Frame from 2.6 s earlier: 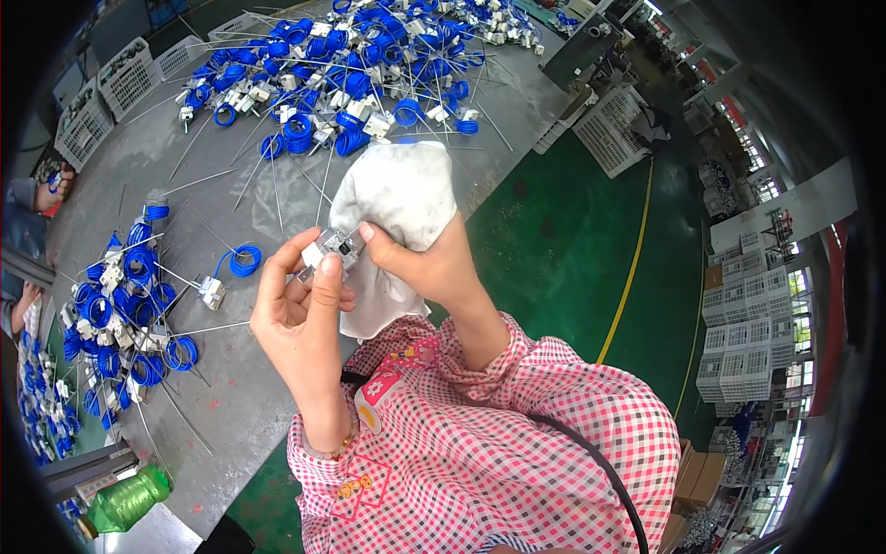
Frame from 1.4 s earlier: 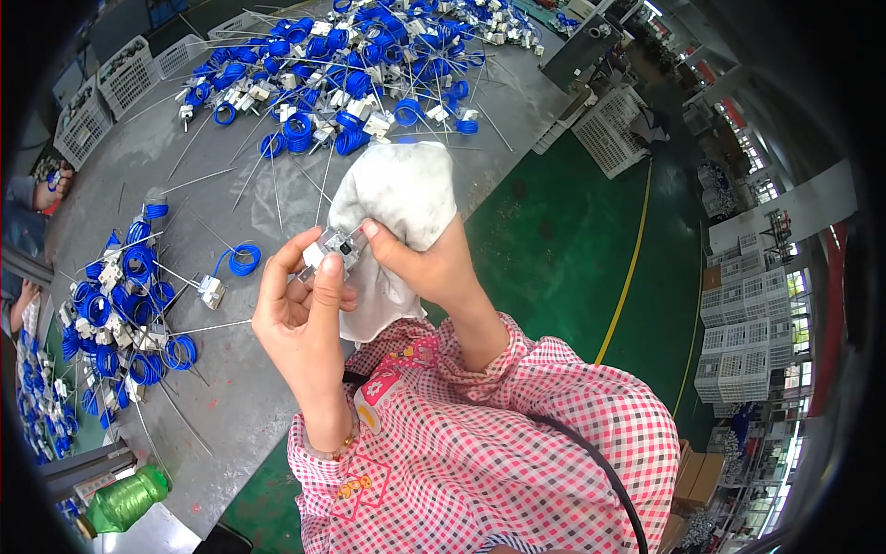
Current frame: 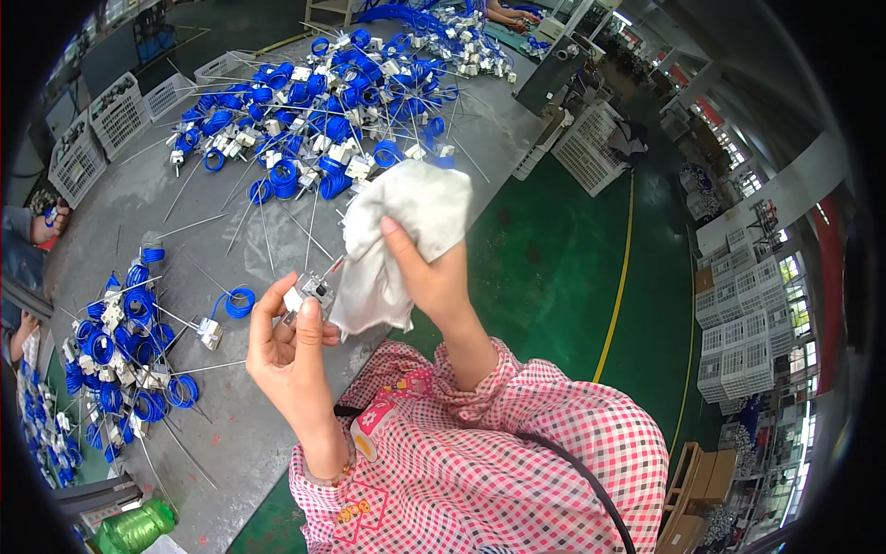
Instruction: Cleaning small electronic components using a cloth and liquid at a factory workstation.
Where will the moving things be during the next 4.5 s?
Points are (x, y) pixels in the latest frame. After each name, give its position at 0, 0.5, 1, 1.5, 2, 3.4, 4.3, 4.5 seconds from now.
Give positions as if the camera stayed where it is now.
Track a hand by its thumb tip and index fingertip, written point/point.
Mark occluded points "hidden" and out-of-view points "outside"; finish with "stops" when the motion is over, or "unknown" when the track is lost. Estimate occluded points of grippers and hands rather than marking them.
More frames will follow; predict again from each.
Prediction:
white stained cleaning cloth: (404, 229) (332, 255) (340, 262) (348, 262) (356, 251) (299, 203) (114, 167) (141, 184)
metal thermostat with blue coil: (310, 294) (303, 307) (311, 316) (312, 313) (313, 301) (247, 287) (82, 317) (65, 333)
left hand: (313, 299)/(293, 280) (297, 307)/(282, 289) (311, 315)/(290, 297) (312, 315)/(294, 295) (305, 302)/(300, 284) (231, 305)/(228, 273) (78, 338)/(72, 302) (60, 358)/(58, 320)
right hand: (384, 236)/(391, 197) (337, 292)/(315, 252) (344, 309)/(331, 254) (351, 293)/(342, 254) (359, 271)/(354, 215) (308, 222)/(304, 158) (151, 164)/(103, 133) (154, 128)/(139, 109)

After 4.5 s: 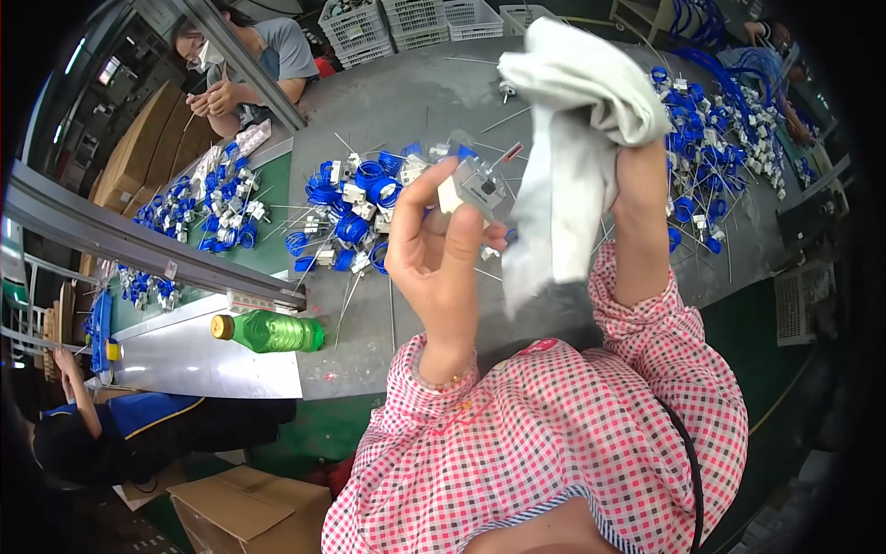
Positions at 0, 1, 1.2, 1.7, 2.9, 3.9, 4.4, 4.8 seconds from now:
white stained cleaning cloth: (573, 132) (550, 139) (552, 137) (560, 135) (560, 137) (571, 138) (578, 144) (609, 157)
metal thermostat with blue coil: (472, 187) (503, 183) (502, 182) (509, 186) (511, 190) (517, 189) (526, 182) (479, 167)
left hand: (465, 204)/(450, 167) (503, 198)/(470, 154) (499, 199)/(469, 155) (507, 205)/(477, 157) (511, 207)/(479, 164) (511, 204)/(483, 161) (517, 187)/(501, 158) (447, 173)/(438, 143)
right hand: (607, 106)/(596, 78) (548, 170)/(542, 129) (544, 167)/(537, 142) (555, 165)/(550, 146) (558, 161)/(553, 147) (561, 169)/(557, 151) (569, 173)/(569, 146) (634, 149)/(622, 137)

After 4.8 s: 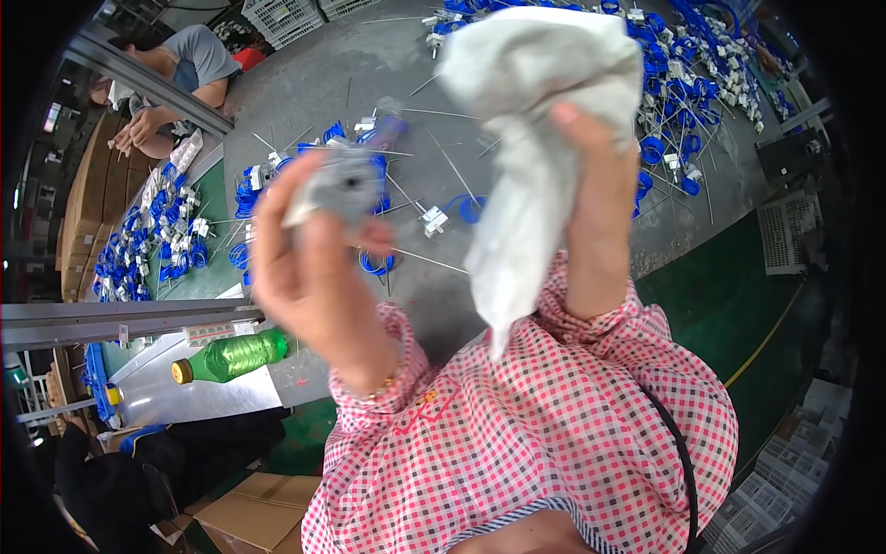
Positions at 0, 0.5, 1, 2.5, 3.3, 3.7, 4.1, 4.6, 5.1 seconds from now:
white stained cleaning cloth: (533, 118) (695, 200) (609, 185) (456, 159) (504, 137) (492, 147) (512, 131) (671, 136) (715, 189)
metal thermostat with blue coil: (341, 187) (274, 220) hidden hidden hidden hidden hidden hidden hidden
green plastic bottle with yellow cap: (234, 357) (234, 357) (234, 357) (330, 243) (351, 242) (375, 241) (313, 319) (244, 359) (255, 369)
left hand: (293, 215)/(290, 170) (291, 214)/(272, 214) (440, 193)/(433, 169) (281, 321)/(254, 246) (286, 313)/(285, 217) (341, 312)/(308, 239) (342, 332)/(288, 335) (271, 335)/(239, 369) (298, 352)/(256, 370)
right hand: (565, 104)/(549, 88) (748, 225)/(739, 200) (683, 189)/(659, 160) (503, 132)/(448, 117) (565, 116)/(509, 95) (565, 118)/(505, 102) (608, 100)/(565, 79) (735, 162)/(717, 132) (766, 226)/(757, 193)

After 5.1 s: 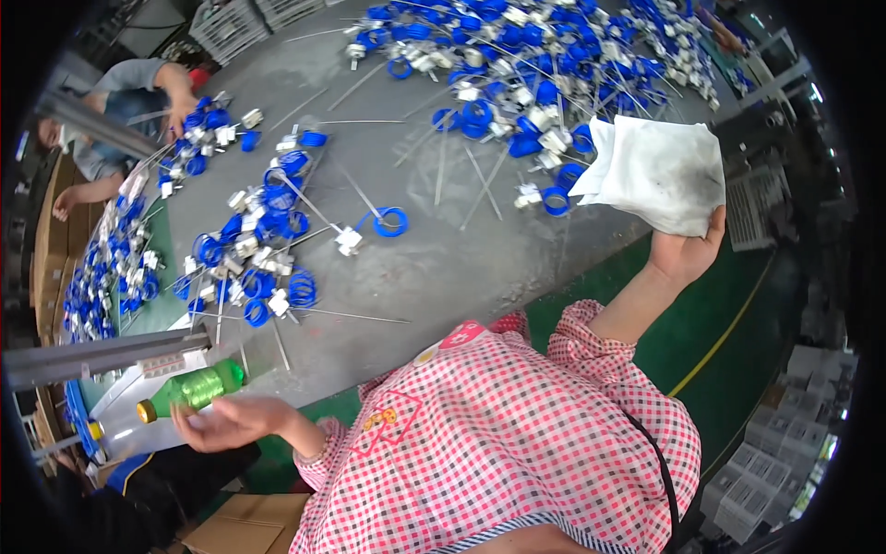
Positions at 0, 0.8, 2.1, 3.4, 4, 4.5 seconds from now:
white stained cleaning cloth: (658, 172) (634, 210) (507, 241) (513, 276) (572, 261) (540, 268)
metal thermostat with blue coil: hidden (526, 212) (472, 276) (428, 260) (475, 262) (456, 253)
left hand: (223, 376)/(189, 394) (517, 233)/(538, 205) (480, 292)/(451, 261) (445, 281)/(417, 256) (468, 279)/(443, 236) (455, 270)/(438, 233)
right hand: (720, 208)/(709, 172) (670, 230)/(656, 200) (504, 275)/(505, 236) (504, 299)/(509, 264) (589, 280)/(606, 249) (572, 274)/(583, 240)

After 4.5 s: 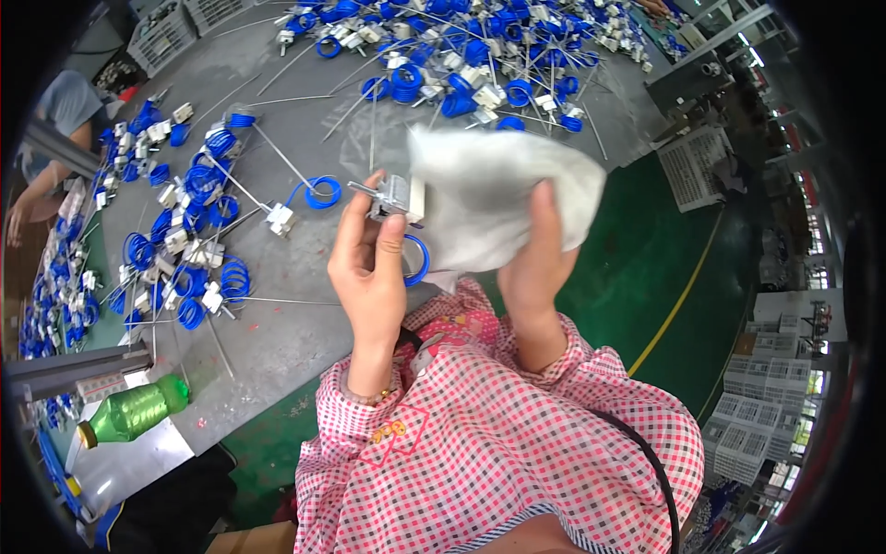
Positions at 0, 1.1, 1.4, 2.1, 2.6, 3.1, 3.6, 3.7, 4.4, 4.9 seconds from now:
white stained cleaning cloth: (496, 197) (430, 219) (379, 230) (469, 159) (426, 165) (336, 252) (296, 263) (314, 257) (352, 238) (348, 203)
metal thermostat with blue coil: (397, 198) (320, 205) (282, 216) (434, 240) (368, 215) (220, 260) (231, 276) (234, 274) (238, 256) (314, 283)
left hand: (399, 217)/(375, 180) (327, 222)/(303, 188) (312, 228)/(291, 197) (402, 264)/(418, 202) (393, 243)/(332, 192) (243, 287)/(228, 248) (262, 305)/(239, 261) (252, 294)/(229, 260) (258, 276)/(221, 258) (351, 285)/(295, 262)
right hand: (532, 196)/(537, 160) (450, 234)/(456, 192) (396, 278)/(397, 233) (495, 129)/(462, 120) (437, 185)/(405, 171) (356, 283)/(356, 211) (313, 314)/(290, 262) (323, 314)/(297, 266) (385, 237)/(380, 187) (379, 250)/(356, 190)

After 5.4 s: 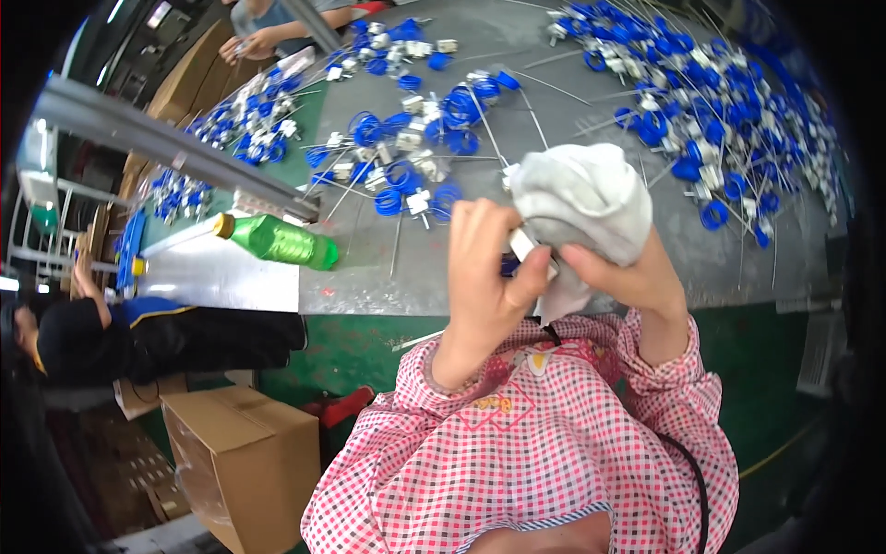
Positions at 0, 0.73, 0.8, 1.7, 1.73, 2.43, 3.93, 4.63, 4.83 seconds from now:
white stained cleaning cloth: (581, 211) (584, 212) (582, 209) (663, 183) (663, 186) (690, 196) (733, 289) (724, 280) (716, 265)
metal thermostat with blue coil: (530, 251) (525, 255) (523, 254) (516, 275) (518, 270) (436, 201) hidden hidden hidden
metal thermostat with blue coil: hidden hidden hidden hidden hidden hidden (645, 200) (647, 200) (628, 168)
left hand: (554, 252)/(519, 226) (537, 253)/(511, 234) (535, 252)/(508, 233) (512, 277)/(510, 251) (513, 272)/(510, 248) (431, 202)/(416, 182) (668, 174)/(673, 164) (640, 208)/(655, 187) (647, 198)/(634, 149)
right hand: (571, 258)/(561, 186) (574, 251)/(569, 188) (575, 245)/(569, 186) (650, 179)/(666, 145) (648, 184)/(665, 147) (695, 193)/(703, 168) (756, 319)/(756, 293) (748, 303)/(745, 278) (746, 289)/(740, 262)

